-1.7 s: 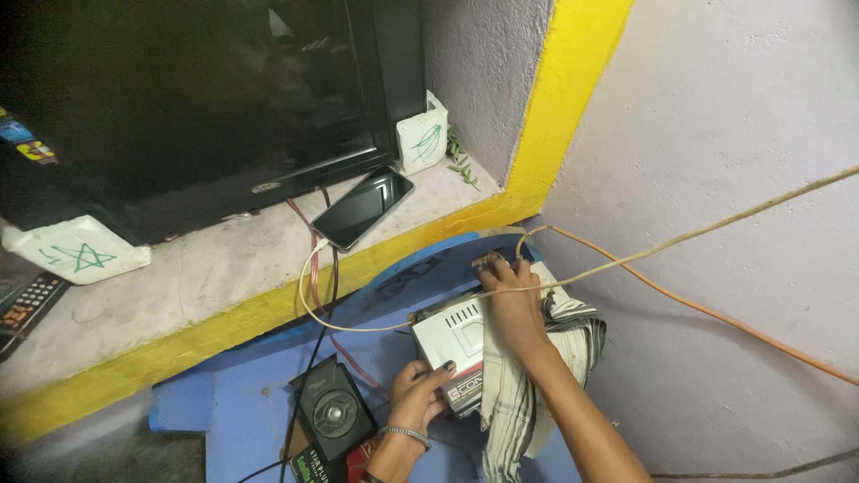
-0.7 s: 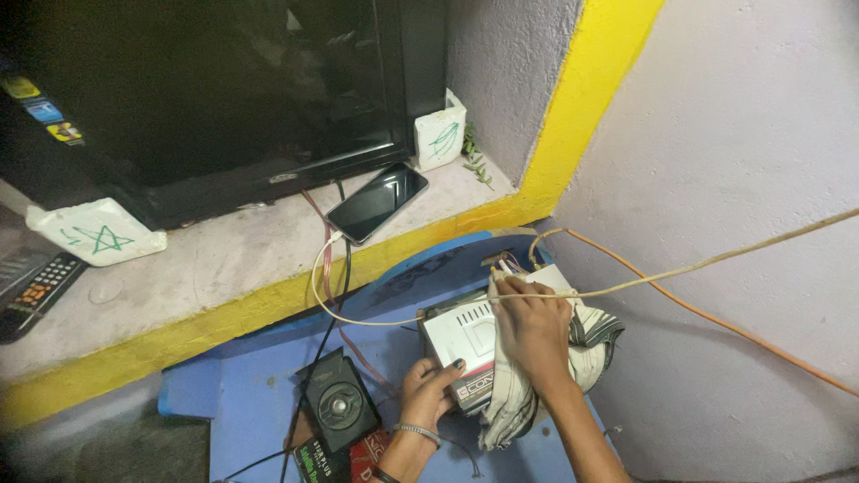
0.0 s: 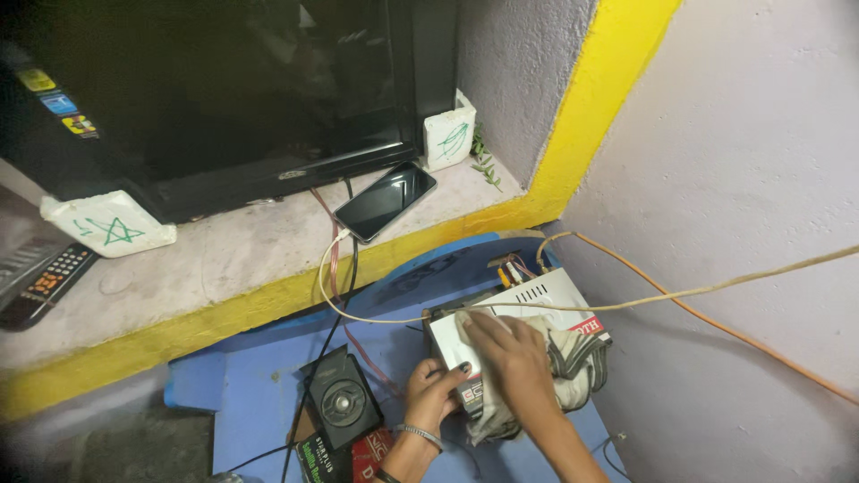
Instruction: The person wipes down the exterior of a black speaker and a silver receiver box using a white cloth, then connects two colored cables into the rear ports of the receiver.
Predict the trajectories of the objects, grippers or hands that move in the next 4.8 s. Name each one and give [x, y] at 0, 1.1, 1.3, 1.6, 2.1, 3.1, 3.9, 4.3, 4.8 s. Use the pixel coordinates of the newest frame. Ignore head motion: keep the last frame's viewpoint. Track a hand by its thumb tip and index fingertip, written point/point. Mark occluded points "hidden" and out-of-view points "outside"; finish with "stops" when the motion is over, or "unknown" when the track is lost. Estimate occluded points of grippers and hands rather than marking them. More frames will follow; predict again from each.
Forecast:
silver DTH receiver box: [517, 329] [487, 339] [485, 340] [522, 325] [527, 366] [514, 453] [506, 446] [501, 450] [496, 451]
white striped cloth: [553, 369] [527, 374] [522, 379] [545, 373] [531, 437] outside stops
RCA cable with yellow, red and white plugs: [513, 272] [513, 272] [513, 272] [513, 272] [513, 272] [513, 272] [562, 411] [564, 397] [551, 404]
left hand: [463, 369]/[453, 362] [463, 369]/[452, 363] [463, 371]/[452, 363] [467, 373]/[457, 365] [479, 419]/[460, 373] outside/[454, 445] [455, 478]/[446, 447] stops
right hand: [487, 356]/[469, 321] [509, 264]/[510, 256] [487, 285]/[486, 273] [484, 347]/[475, 309] [576, 382]/[581, 357] [568, 457]/[584, 438] [544, 438]/[547, 432] [550, 412]/[555, 412] [526, 423]/[536, 420]

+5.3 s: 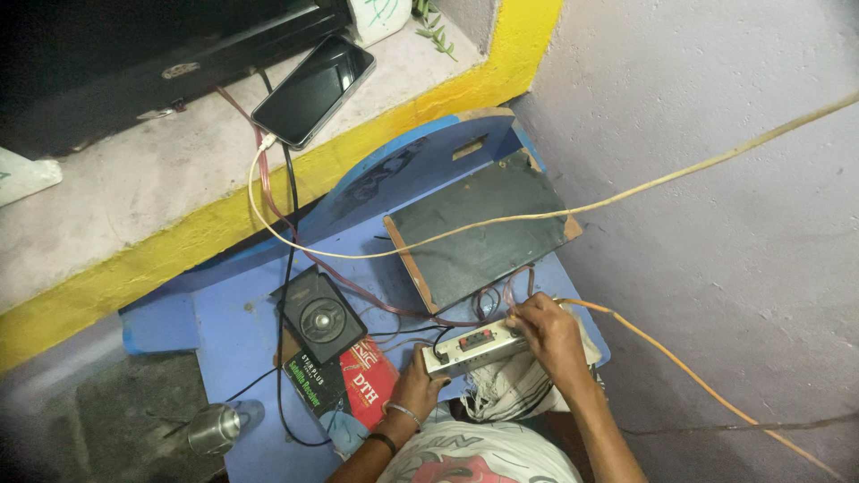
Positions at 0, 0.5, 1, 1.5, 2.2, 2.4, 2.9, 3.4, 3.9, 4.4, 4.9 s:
silver DTH receiver box: [483, 345] [482, 345] [483, 347] [483, 349] [480, 353] [486, 350] [488, 352] [489, 342] [531, 315] stops
RCA cable with yellow, red and white plugs: [517, 313] [519, 314] [518, 315] [517, 317] [508, 314] [532, 293] [531, 309] [529, 297] [510, 333] [569, 332] [544, 312]
left hand: [446, 379]/[428, 348] [446, 378]/[425, 343] [447, 375]/[427, 344] [445, 377]/[418, 337] [449, 380]/[421, 340] [450, 378]/[416, 339] [447, 381]/[420, 342] [427, 365]/[413, 331] [475, 330]/[482, 315] [512, 351]/[539, 344] [508, 343]/[514, 329]
right hand: [509, 322]/[510, 310] [517, 315]/[524, 307] [518, 311]/[520, 307] [529, 317]/[529, 308] [506, 313]/[512, 308] [533, 288]/[532, 285] [534, 289]/[521, 294] [535, 283]/[519, 284] [510, 317]/[495, 326] [549, 344]/[531, 348] [520, 338]/[516, 331]

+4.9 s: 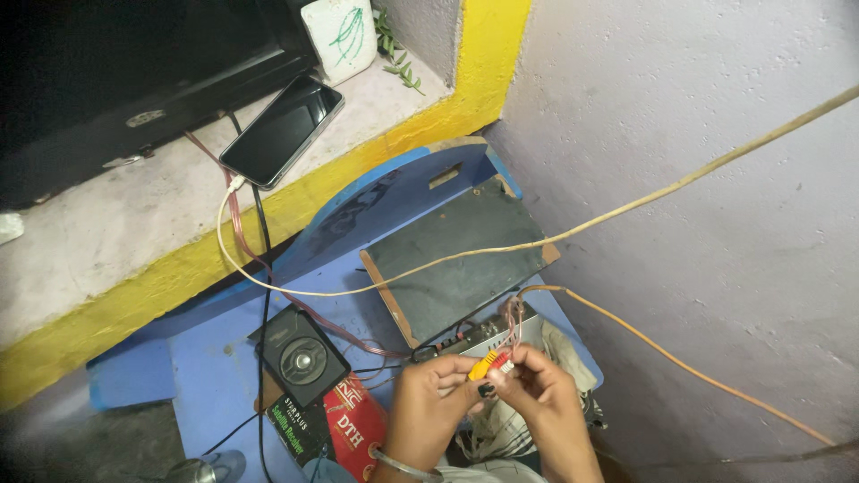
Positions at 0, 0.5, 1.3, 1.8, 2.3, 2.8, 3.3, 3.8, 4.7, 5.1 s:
white striped cloth: [502, 427] [502, 427] [520, 411] [503, 376] [493, 390] [521, 396] [496, 406] [520, 407] [499, 421] [516, 415]
RCA cable with yellow, red and white plugs: [494, 364] [486, 362] [482, 370] [479, 342] [483, 345] [494, 360] [496, 349] [496, 359] [499, 353] [499, 361]
left hand: [484, 381]/[490, 366] [471, 369]/[482, 375] [492, 369]/[501, 367] [493, 360]/[506, 352] [488, 352]/[492, 355] [488, 349]/[494, 347] [497, 352]/[497, 360] [490, 342]/[493, 339] [495, 346]/[495, 350] [488, 346]/[489, 348]
right hand: [495, 375]/[492, 367] [498, 348]/[480, 361] [558, 387]/[562, 361] [502, 419]/[519, 366] [511, 387]/[509, 360] [543, 392]/[547, 368] [509, 371]/[505, 381] [548, 396]/[543, 381] [526, 393]/[515, 364] [552, 395]/[556, 384]

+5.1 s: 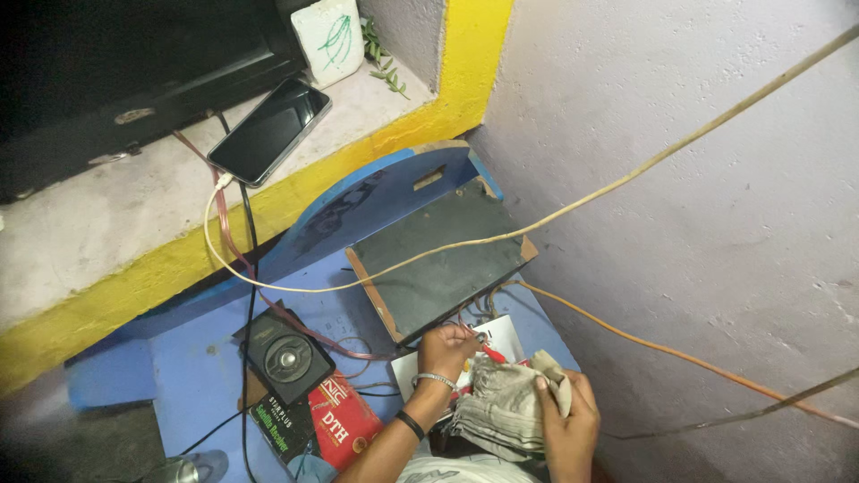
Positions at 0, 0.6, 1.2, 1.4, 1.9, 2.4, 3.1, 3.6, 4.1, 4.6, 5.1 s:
white striped cloth: [505, 402] [507, 406] [475, 419] [481, 415] [480, 415] [480, 416] [479, 419] [487, 421] [485, 414] [505, 406] [483, 423]
RCA cable with yellow, red and white plugs: [489, 354] [490, 362] [485, 355] [488, 356] [491, 363] [489, 367] [496, 365] [494, 365] [495, 361] [492, 369] [488, 388]
left hand: [478, 340]/[478, 341] [484, 344]/[484, 346] [487, 351]/[482, 356] [486, 351]/[484, 355] [486, 347]/[485, 348] [488, 358]/[486, 353] [486, 355]/[486, 349] [482, 361]/[484, 348] [486, 358]/[486, 344] [485, 359]/[484, 351] [487, 375]/[489, 372]
right hand: [538, 383]/[542, 373] [537, 376]/[541, 372] [490, 392]/[493, 370] [498, 386]/[493, 374] [500, 406]/[506, 368] [502, 397]/[495, 373] [492, 391]/[502, 374] [506, 391]/[508, 380] [502, 381]/[509, 370] [538, 377]/[534, 372] [501, 384]/[499, 370]

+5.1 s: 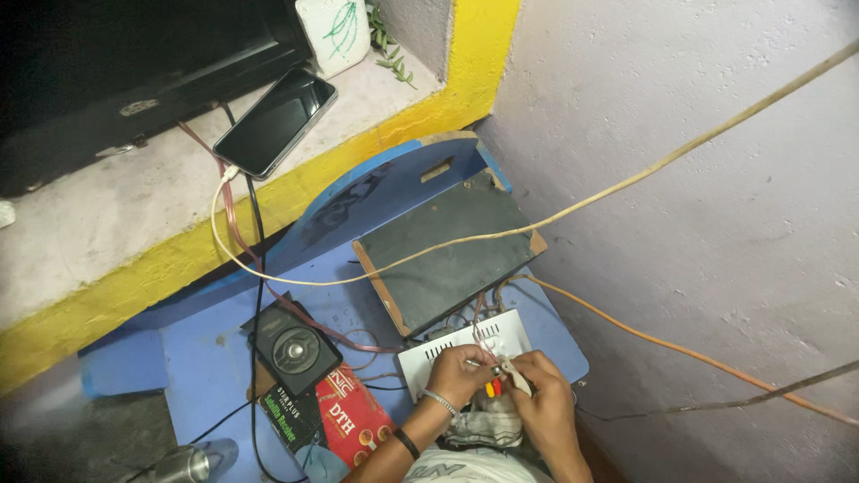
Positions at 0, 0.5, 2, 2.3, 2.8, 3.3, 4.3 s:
white striped cloth: [489, 419] [521, 388] [489, 406] [496, 369] [487, 397] [493, 372] [493, 372]
RCA cable with yellow, red and white plugs: [494, 382] [485, 363] [482, 362] [488, 374] [475, 360] [489, 378] [489, 381]
left hand: [494, 369]/[495, 366] [482, 369]/[492, 365] [472, 379]/[479, 379] [473, 393]/[484, 391] [466, 368]/[470, 367] [475, 397]/[481, 392] [467, 410]/[475, 404]
right hand: [507, 379]/[506, 365] [559, 362]/[551, 353] [479, 361]/[468, 357] [505, 328]/[497, 331] [478, 338]/[470, 346] [501, 323]/[496, 328] [511, 318]/[501, 322]

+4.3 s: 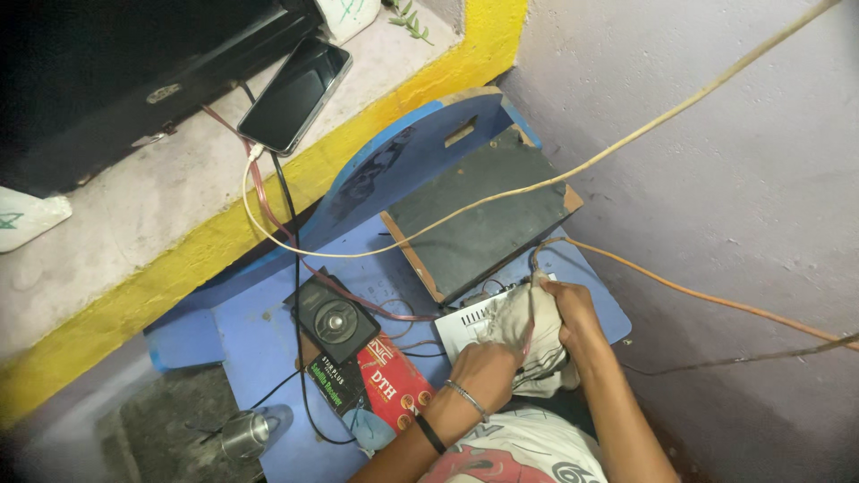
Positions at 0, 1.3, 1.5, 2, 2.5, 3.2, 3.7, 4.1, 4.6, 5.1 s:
white striped cloth: [528, 335] [526, 355] [526, 365] [528, 360] [523, 367] [518, 373] [529, 365] [523, 375] [531, 376] [518, 369]
RCA cable with yellow, red and white plugs: [525, 345] [513, 319] [504, 315] [500, 337] [497, 338] [495, 352] [487, 343] [492, 351] [510, 346] [518, 319]
left hand: [503, 374]/[511, 368] [506, 341]/[501, 346] [502, 331]/[501, 335] [508, 337]/[514, 340] [504, 336]/[504, 328] [498, 322]/[490, 332] [502, 310]/[502, 309] [504, 302]/[503, 302] [514, 304]/[512, 307] [529, 304]/[522, 308]
right hand: [544, 281]/[534, 285] [516, 300]/[507, 306] [515, 318]/[503, 324] [526, 306]/[515, 315] [514, 322]/[510, 324] [509, 330]/[518, 335] [540, 324]/[531, 323] [514, 333]/[510, 331] [557, 343]/[550, 344] [523, 335]/[530, 324]

